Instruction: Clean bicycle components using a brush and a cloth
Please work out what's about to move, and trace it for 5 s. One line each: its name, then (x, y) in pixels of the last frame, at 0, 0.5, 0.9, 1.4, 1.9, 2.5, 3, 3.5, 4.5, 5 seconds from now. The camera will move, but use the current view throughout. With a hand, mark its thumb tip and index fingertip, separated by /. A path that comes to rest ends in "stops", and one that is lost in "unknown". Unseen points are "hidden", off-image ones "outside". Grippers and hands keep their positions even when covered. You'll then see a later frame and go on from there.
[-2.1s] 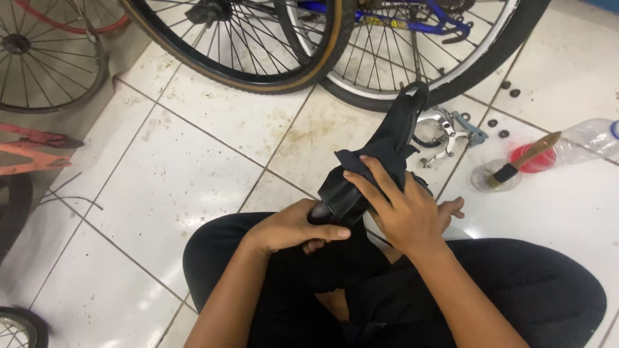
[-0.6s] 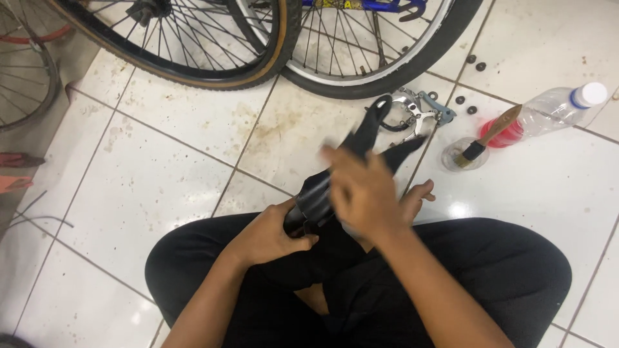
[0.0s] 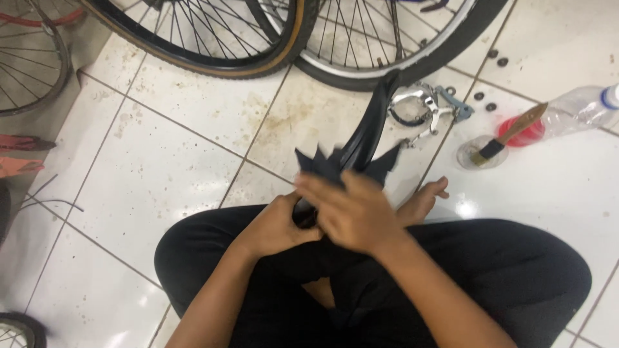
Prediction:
black plastic bicycle mudguard: (358, 150) (360, 137) (368, 152) (368, 170) (361, 168) (337, 134) (317, 125) (316, 126) (339, 115) (325, 117)
dark cleaning cloth: (343, 172) (353, 149) (375, 161) (454, 117) (454, 113) (374, 130) (316, 163) (311, 164) (343, 146) (337, 151)
left hand: (325, 229)/(316, 210) (321, 228)/(310, 217) (323, 240)/(314, 232) (324, 255)/(315, 243) (324, 259)/(345, 228) (285, 209)/(336, 217) (272, 188)/(328, 200) (259, 166)/(326, 205) (319, 179)/(327, 199) (298, 163)/(318, 197)
right hand: (323, 201)/(297, 190) (366, 186)/(335, 169) (383, 185)/(355, 172) (453, 120)/(447, 109) (455, 100)/(458, 84) (357, 152)/(349, 146) (315, 191)/(301, 183) (315, 192)/(295, 184) (316, 173)/(328, 137) (330, 167)/(329, 142)

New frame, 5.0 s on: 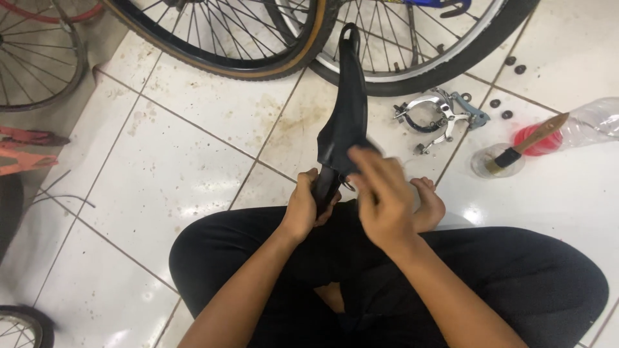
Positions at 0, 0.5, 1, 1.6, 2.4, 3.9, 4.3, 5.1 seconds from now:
black plastic bicycle mudguard: (345, 121) (333, 117) (329, 109) (272, 108) (299, 131) (303, 120) (327, 149) (330, 117)
dark cleaning cloth: (360, 157) (365, 161) (346, 159) (324, 191) (344, 165) (353, 183) (338, 186) (324, 177)
left hand: (316, 166)/(335, 202) (304, 155)/(333, 198) (313, 161)/(334, 170) (286, 149)/(314, 160) (294, 180)/(328, 189) (319, 168)/(332, 176) (316, 177)/(319, 175) (298, 189)/(337, 181)
right hand: (352, 173)/(353, 148) (368, 165)/(363, 144) (328, 183)/(327, 161) (311, 218)/(294, 207) (334, 187)/(329, 167) (359, 180)/(360, 158) (335, 192)/(340, 174) (328, 178)/(324, 159)

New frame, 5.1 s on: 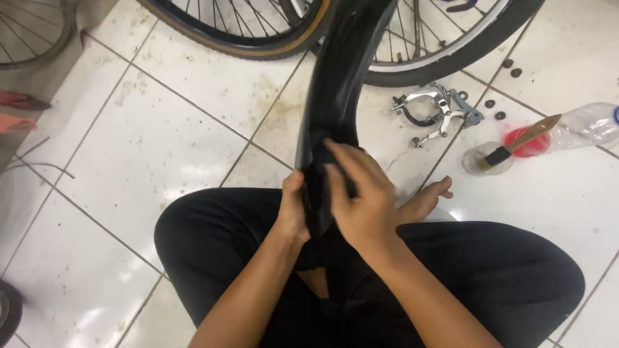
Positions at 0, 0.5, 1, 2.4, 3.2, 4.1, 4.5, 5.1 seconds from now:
black plastic bicycle mudguard: (334, 102) (337, 104) (349, 113) (393, 163) (395, 169) (365, 132) (352, 121) (302, 105)
dark cleaning cloth: (327, 159) (335, 145) (356, 177) (384, 199) (366, 154) (342, 159) (332, 148) (315, 184)
left hand: (297, 173)/(335, 169) (310, 161)/(329, 155) (347, 165)/(323, 140) (331, 220)/(305, 161) (332, 214)/(319, 169) (339, 185)/(291, 124) (336, 173)/(319, 145) (272, 158)/(319, 153)
right hand: (331, 161)/(329, 141) (326, 167)/(320, 146) (350, 162)/(348, 156) (471, 176)/(413, 158) (357, 185)/(340, 170) (331, 182)/(320, 174) (346, 168)/(339, 159) (316, 217)/(302, 207)

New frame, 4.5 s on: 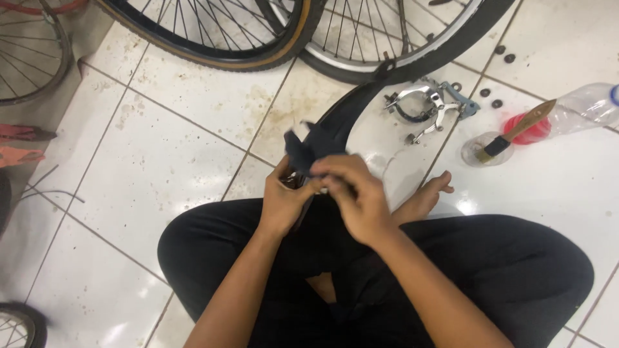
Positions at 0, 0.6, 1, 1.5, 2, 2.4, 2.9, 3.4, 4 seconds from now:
black plastic bicycle mudguard: (334, 124) (283, 111) (270, 121) (254, 117) (314, 119) (319, 126) stops
dark cleaning cloth: (311, 153) (299, 190) (328, 194) (308, 169) (349, 144) (355, 148) (355, 160) (371, 157) (350, 208)
left hand: (325, 175)/(308, 148) (261, 165)/(309, 156) (295, 150)/(269, 140) (288, 145)/(256, 141) (332, 154)/(292, 133) (335, 166)/(295, 140) (344, 168)/(351, 160) (352, 171)/(351, 141) (343, 156)/(309, 114)
right hand: (329, 171)/(321, 162) (303, 221)/(288, 213) (332, 178)/(329, 168) (309, 198)/(299, 195) (351, 160)/(348, 145) (348, 172)/(343, 154) (373, 169)/(367, 158) (365, 181)/(363, 146) (417, 249)/(414, 214)

